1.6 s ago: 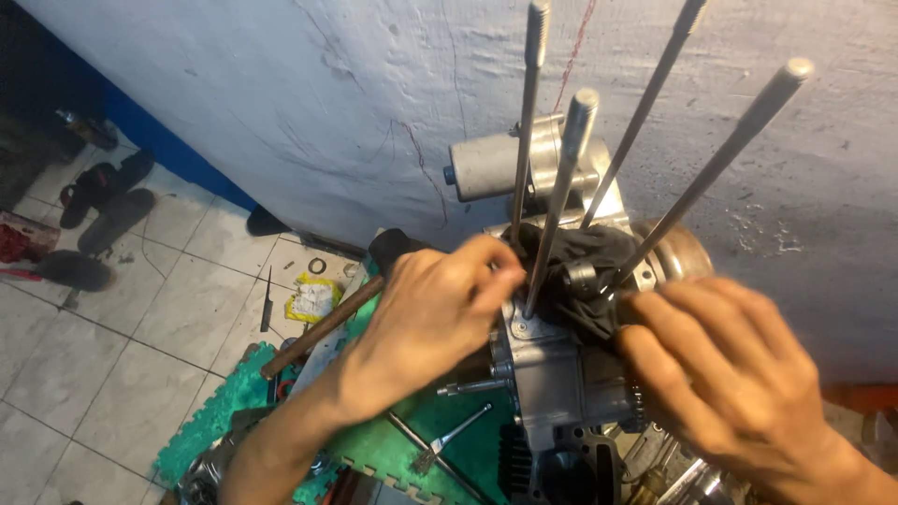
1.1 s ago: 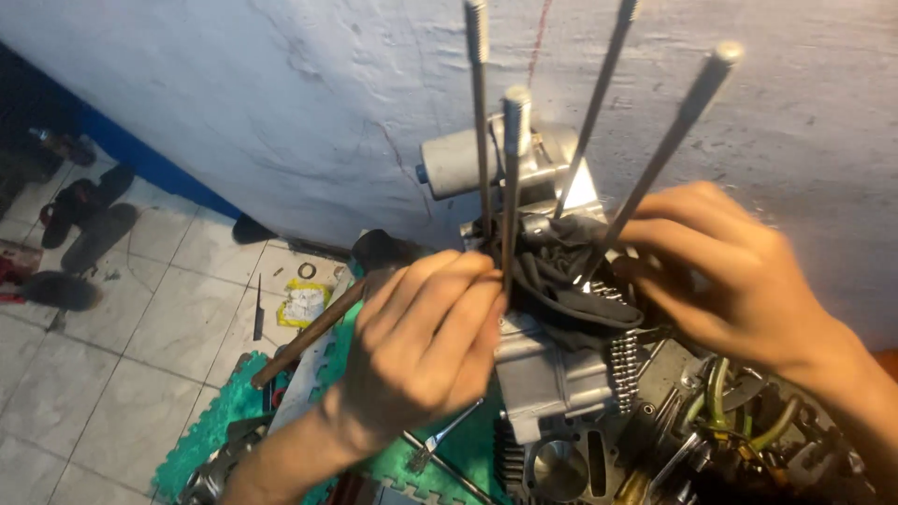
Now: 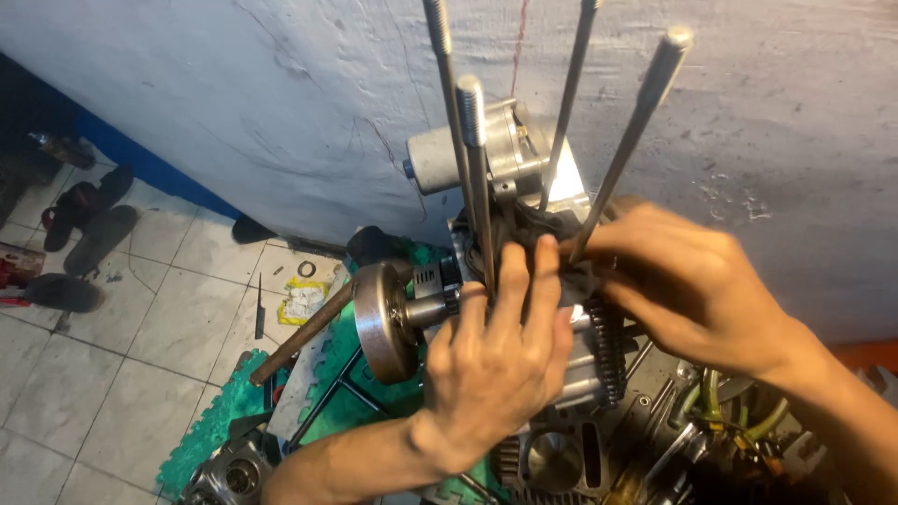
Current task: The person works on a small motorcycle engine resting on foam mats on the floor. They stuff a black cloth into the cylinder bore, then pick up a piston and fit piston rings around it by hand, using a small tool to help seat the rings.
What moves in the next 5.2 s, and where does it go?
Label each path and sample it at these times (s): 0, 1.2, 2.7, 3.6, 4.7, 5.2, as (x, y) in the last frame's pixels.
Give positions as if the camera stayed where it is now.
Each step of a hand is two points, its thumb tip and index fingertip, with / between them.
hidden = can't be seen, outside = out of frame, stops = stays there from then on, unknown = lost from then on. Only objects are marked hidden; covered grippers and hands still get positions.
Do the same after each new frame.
large black cloth: (540, 238) (511, 242) (511, 261) (517, 279) (518, 264) (519, 247)
left hand: (559, 310)/(536, 249) (545, 292)/(532, 289) (479, 296)/(450, 243) (492, 299)/(508, 219) (525, 308)/(494, 275) (509, 280)/(484, 229)
right hand: (604, 272)/(590, 234) (582, 282)/(547, 254) (545, 272)/(555, 221) (575, 298)/(537, 263) (557, 299)/(572, 221) (536, 273)/(542, 202)

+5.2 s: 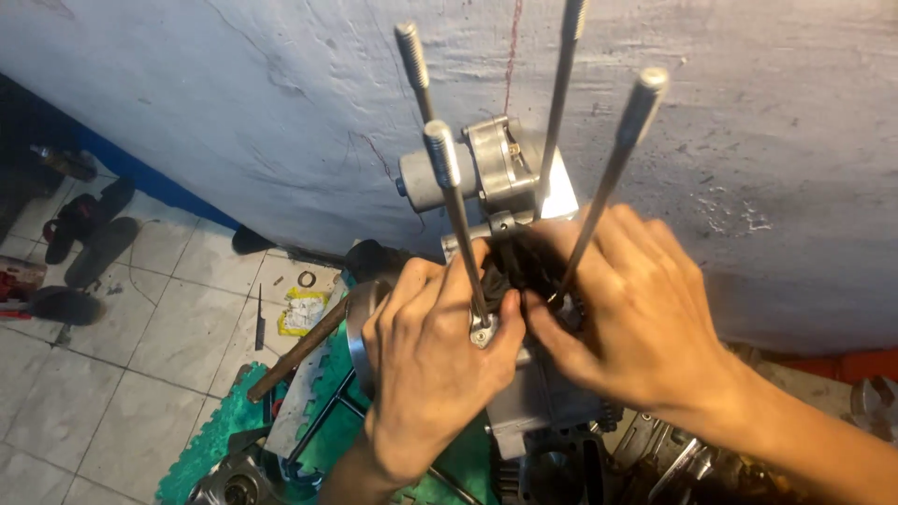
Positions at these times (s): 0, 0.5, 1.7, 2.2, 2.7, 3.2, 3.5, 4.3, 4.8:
large black cloth: (519, 269) (527, 289) (524, 286) (524, 290) (517, 276) stops
small black cloth: hidden hidden hidden hidden hidden outside outside outside (588, 293)
left hand: (509, 301)/(483, 249) (514, 315)/(499, 262) (510, 351)/(492, 312) (511, 345)/(490, 302) (592, 375)/(537, 317) (520, 448)/(498, 428) (580, 478)/(570, 468) outside/(661, 478) (618, 439)/(602, 396)
right hand: (536, 295)/(542, 223) (543, 347)/(532, 255) (618, 312)/(538, 252) (579, 301)/(531, 262) (621, 268)/(608, 259) (820, 407)/(800, 376) (865, 500)/(870, 467) outside (609, 282)/(573, 243)

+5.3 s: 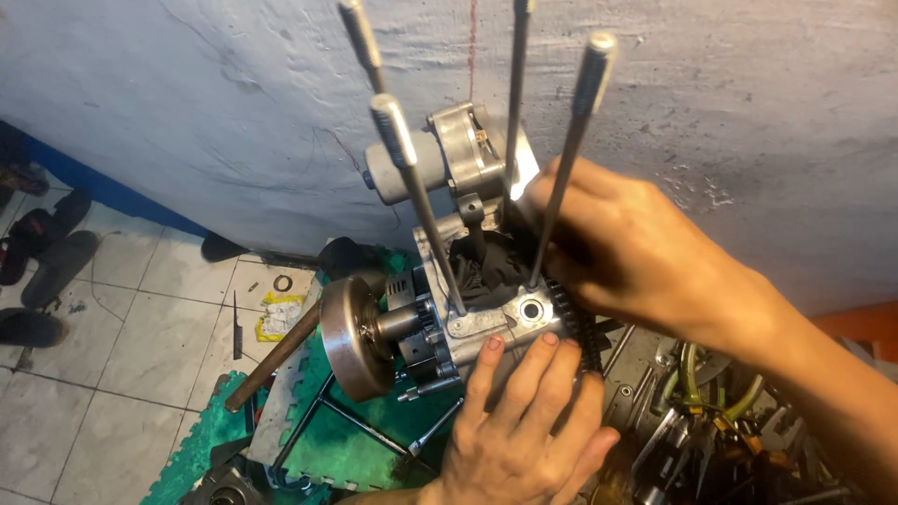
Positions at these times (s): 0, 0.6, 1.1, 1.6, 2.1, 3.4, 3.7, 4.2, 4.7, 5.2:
small black cloth: (540, 231) (526, 232) (536, 227) (540, 236) (541, 238) (538, 233) (574, 232) stops
left hand: (609, 438)/(589, 380) (614, 450)/(587, 393) (441, 381)/(409, 350) (437, 317)/(412, 297) (459, 343)/(433, 311) (428, 278)/(421, 274) (429, 281)/(422, 274) (393, 263)/(384, 257) outside (707, 493)/(722, 449)
right hand: (550, 255)/(516, 215) (545, 264)/(530, 226) (556, 269)/(534, 216) (533, 241)/(528, 217) (547, 251)/(536, 215) (553, 259)/(543, 235) (552, 270)/(521, 190) (571, 269)/(570, 219) (638, 452)/(640, 441) (722, 501)/(722, 480)

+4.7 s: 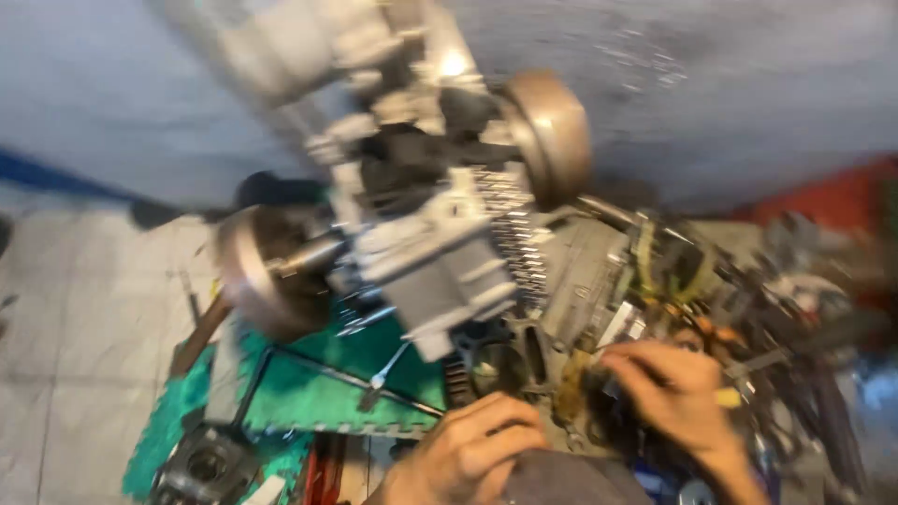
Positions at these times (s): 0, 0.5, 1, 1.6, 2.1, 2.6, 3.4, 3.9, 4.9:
silver piston: hidden hidden hidden (814, 423) (625, 374) (590, 370) (612, 361) (607, 358) (644, 333)
round black container: hidden hidden hidden (785, 410) (591, 377) (592, 380) (602, 371) (612, 369) (614, 344)
left hand: (509, 460)/(536, 441) (676, 387)/(689, 343) (649, 464)/(675, 440) (623, 478)/(629, 402) (577, 425)/(581, 336) (588, 402)/(564, 326) (598, 394)/(585, 317) (609, 415)/(622, 302) (604, 386)/(612, 289)
right hand: (611, 360)/(612, 349) (694, 392)/(694, 372) unknown

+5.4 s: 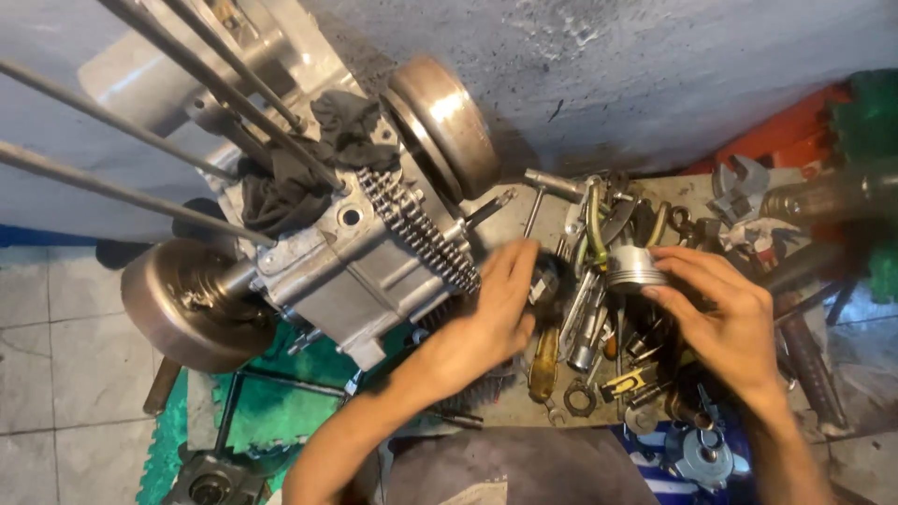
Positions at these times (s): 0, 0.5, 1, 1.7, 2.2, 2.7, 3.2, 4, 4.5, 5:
silver piston: (634, 269) (610, 276) (542, 368) (478, 399) (532, 349) (566, 334) (570, 313) (574, 321) (562, 285) (551, 282)
round black container: (542, 283) (506, 257) stops
steel piston pin: hidden hidden hidden hidden hidden (624, 297) (613, 308) (579, 361) (554, 402) hidden
left hand: (531, 319)/(529, 246) (523, 316)/(536, 251) (540, 406)/(525, 375) (481, 447)/(456, 384) (547, 413)/(520, 311) (551, 331)/(548, 299) (572, 321)/(551, 294) (556, 326)/(555, 278) (564, 417)/(564, 407) (548, 355)/(546, 335)
right hand: (652, 289)/(658, 260) (637, 296)/(641, 267) (580, 391)/(566, 365) (570, 303)/(538, 273) (544, 356)/(529, 324) (637, 303)/(646, 277) (640, 309)/(617, 307) (578, 351)/(599, 286) (564, 319)/(583, 260) (567, 308)/(551, 257)

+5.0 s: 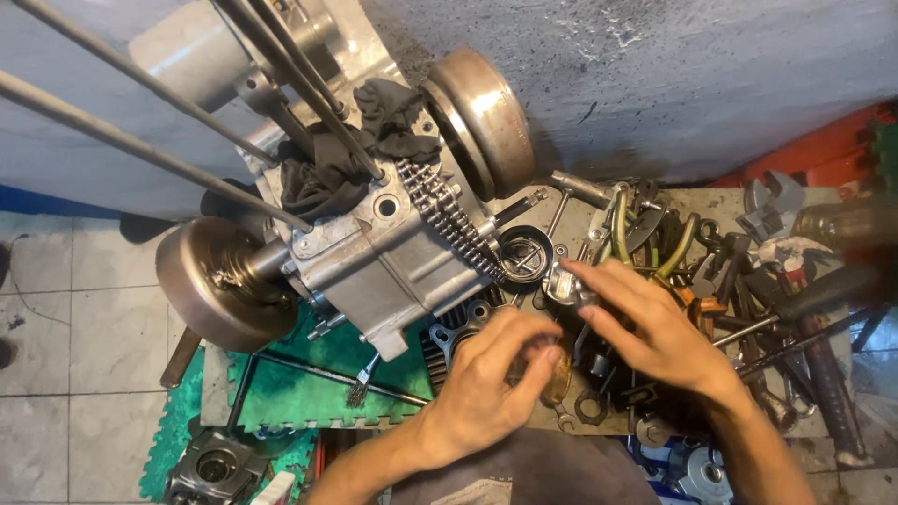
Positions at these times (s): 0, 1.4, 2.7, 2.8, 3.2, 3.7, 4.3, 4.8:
silver piston: (565, 286) (554, 284) (631, 313) (589, 294) (523, 327) (466, 461) (444, 445) (366, 443)
steel piston pin: hidden (596, 306) (722, 314) (672, 276) hidden hidden hidden hidden
left hand: (560, 360)/(558, 340) (537, 386)/(539, 370) (229, 224)/(191, 92) (224, 207)/(172, 85) (418, 455)/(339, 374) (445, 482)/(409, 437) (451, 484)/(373, 406) (386, 478)/(307, 428)
right hand: (580, 314)/(568, 261) (590, 309)/(598, 297) (675, 319)/(656, 294) (648, 302)/(621, 281) (587, 347)/(562, 337) (564, 380)/(558, 358) (533, 291)/(526, 261) (551, 309)/(534, 295)

